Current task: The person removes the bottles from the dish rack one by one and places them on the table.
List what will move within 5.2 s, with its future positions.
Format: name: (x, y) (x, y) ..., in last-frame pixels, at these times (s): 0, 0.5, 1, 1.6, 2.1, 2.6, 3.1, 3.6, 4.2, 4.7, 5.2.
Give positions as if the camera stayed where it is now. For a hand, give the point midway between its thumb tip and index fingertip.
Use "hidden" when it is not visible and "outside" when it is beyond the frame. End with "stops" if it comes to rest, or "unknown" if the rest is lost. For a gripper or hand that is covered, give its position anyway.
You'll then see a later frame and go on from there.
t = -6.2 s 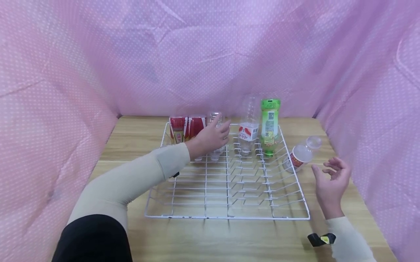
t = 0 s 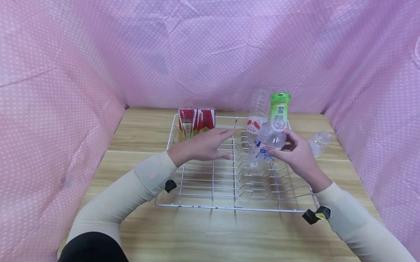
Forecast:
clear bottle with blue and white label: (268, 143) (282, 144) (296, 145) (310, 144) (328, 146) (337, 147) (336, 153) (336, 166) (327, 172) (324, 171) (322, 169)
left hand: (233, 144) (231, 144) (229, 143) (228, 143) (227, 143) (226, 146) (223, 149) (221, 151) (218, 150) stops
right hand: (272, 141) (287, 141) (302, 141) (318, 142) (335, 145) (345, 146) (346, 151) (342, 166) (330, 172) (327, 171) (326, 171)

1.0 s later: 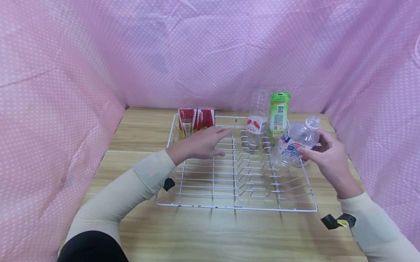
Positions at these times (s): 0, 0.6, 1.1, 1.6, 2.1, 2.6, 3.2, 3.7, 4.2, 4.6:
clear bottle with blue and white label: (295, 143) (309, 143) (326, 144) (336, 145) (335, 151) (335, 165) (326, 171) (323, 170) (322, 168) (325, 169)
left hand: (229, 143) (228, 143) (226, 143) (225, 146) (222, 149) (221, 150) (218, 149) (215, 148) (215, 149) (211, 142)
right hand: (302, 140) (318, 141) (335, 144) (344, 145) (346, 150) (342, 165) (330, 171) (327, 170) (326, 171) (339, 168)

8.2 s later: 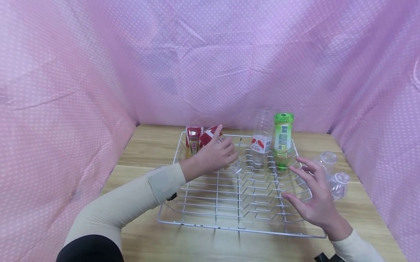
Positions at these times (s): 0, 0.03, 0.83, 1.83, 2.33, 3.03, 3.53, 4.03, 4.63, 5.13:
bottle with red and gold label: (218, 147) (218, 147) (229, 157) (233, 161) (232, 164) (236, 166) (237, 168) (239, 176) (241, 178) (255, 174)
left hand: (228, 156) (228, 156) (234, 166) (238, 167) (237, 168) (241, 169) (243, 169) (243, 172) (243, 172) (235, 172)
right hand: (289, 183) (288, 183) (280, 181) (269, 178) (262, 175) (250, 174) (247, 175) (244, 175) (242, 175) (258, 170)

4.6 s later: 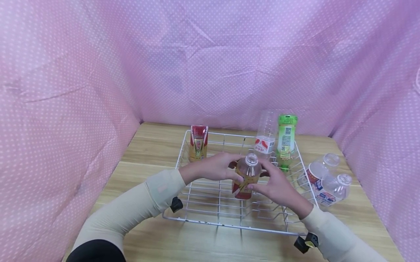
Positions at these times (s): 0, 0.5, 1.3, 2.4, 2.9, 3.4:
bottle with red and gold label: (247, 176) (260, 172) (282, 170) (305, 161) (326, 154) (345, 149)
left hand: (247, 171) (240, 171) (233, 170) (226, 168) (218, 162) (205, 153)
right hand: (247, 174) (262, 169) (286, 169) (312, 159) (333, 153) (353, 146)

